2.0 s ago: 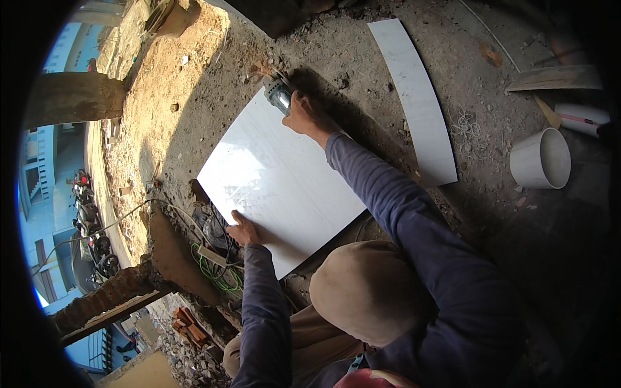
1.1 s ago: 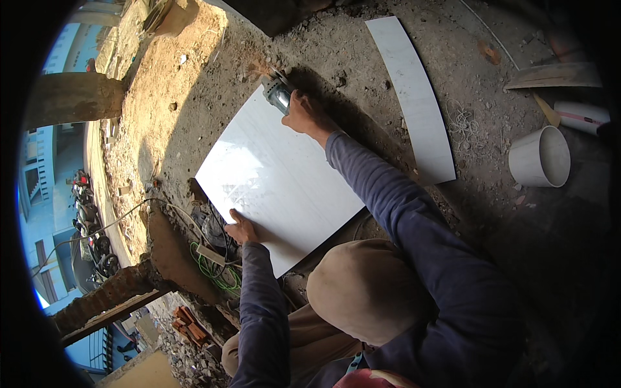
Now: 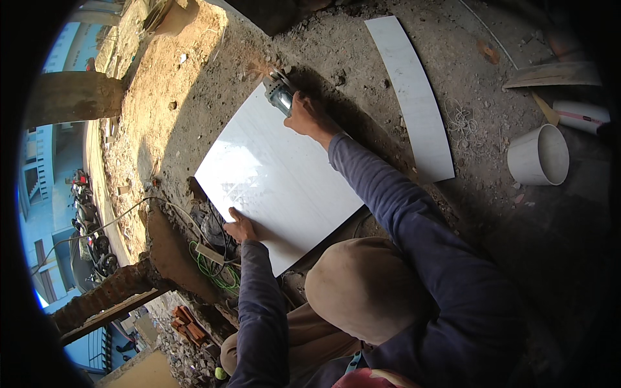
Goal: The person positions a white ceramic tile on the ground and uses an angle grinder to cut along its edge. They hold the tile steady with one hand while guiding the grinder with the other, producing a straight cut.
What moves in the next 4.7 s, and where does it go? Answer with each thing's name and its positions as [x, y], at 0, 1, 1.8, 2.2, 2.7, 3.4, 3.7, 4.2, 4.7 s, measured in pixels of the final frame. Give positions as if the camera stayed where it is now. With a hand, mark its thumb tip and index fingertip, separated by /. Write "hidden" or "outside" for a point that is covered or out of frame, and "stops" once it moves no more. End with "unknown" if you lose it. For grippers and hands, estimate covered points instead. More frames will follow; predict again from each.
angle grinder: [280, 95] [284, 97] [286, 100] [286, 101] [289, 103] [290, 105] [290, 106] stops
right hand: [290, 118]/[300, 98] [294, 121]/[304, 102] [297, 124]/[308, 104] [299, 125]/[309, 104] [300, 126]/[311, 104] [303, 128]/[312, 105] [303, 129]/[312, 107] [304, 131]/[312, 111] [306, 132]/[315, 112]

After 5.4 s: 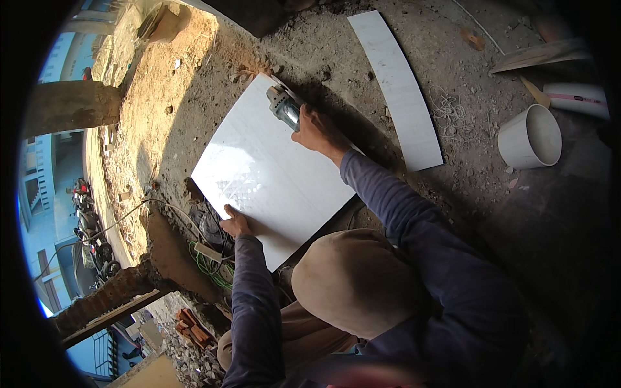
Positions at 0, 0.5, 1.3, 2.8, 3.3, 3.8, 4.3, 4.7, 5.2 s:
angle grinder: [286, 109] [287, 110] [290, 112] [297, 117] [298, 119] [301, 121] [301, 122] [304, 124] [306, 126]
right hand: [298, 131]/[307, 111] [300, 133]/[308, 111] [303, 135]/[311, 116] [309, 141]/[317, 120] [313, 144]/[320, 124] [314, 145]/[323, 124] [317, 147]/[325, 123] [318, 149]/[326, 124] [322, 153]/[330, 127]

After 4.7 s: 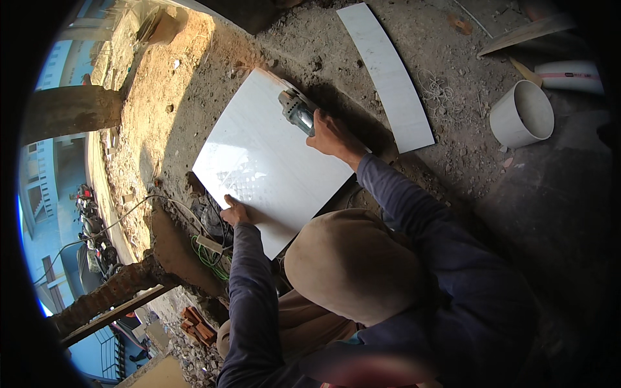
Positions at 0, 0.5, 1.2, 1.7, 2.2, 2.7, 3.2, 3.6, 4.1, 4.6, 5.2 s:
angle grinder: [298, 113] [300, 114] [304, 117] [307, 119] [309, 121] [311, 123] [313, 125] [316, 126] [318, 129] [322, 131] [325, 135]
right hand: [313, 136]/[320, 112] [316, 140]/[323, 115] [320, 143]/[328, 117] [323, 145]/[330, 118] [324, 147]/[332, 121] [326, 149]/[334, 123] [329, 152]/[337, 126] [331, 153]/[338, 127] [333, 156]/[341, 131] [335, 158]/[343, 133] [339, 161]/[346, 136]

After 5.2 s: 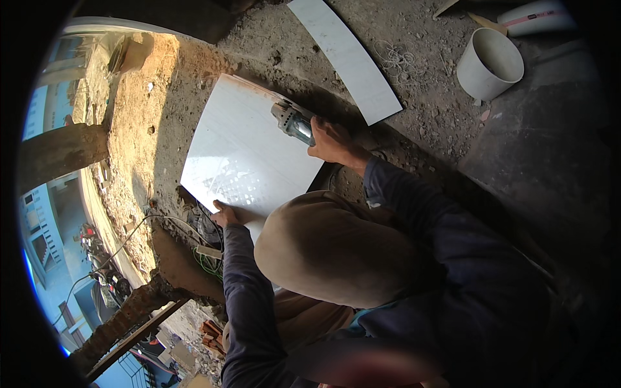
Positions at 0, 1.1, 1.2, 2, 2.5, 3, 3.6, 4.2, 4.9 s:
angle grinder: [295, 123] [302, 127] [303, 128] [309, 132] [313, 134] [317, 138] [316, 136] [287, 118] [253, 99]
right hand: [313, 146]/[316, 121] [320, 151]/[323, 124] [321, 152]/[325, 124] [329, 155]/[332, 130] [332, 159]/[336, 136] [336, 161]/[341, 137] [335, 160]/[340, 134] [306, 141]/[309, 113] [270, 118]/[275, 96]

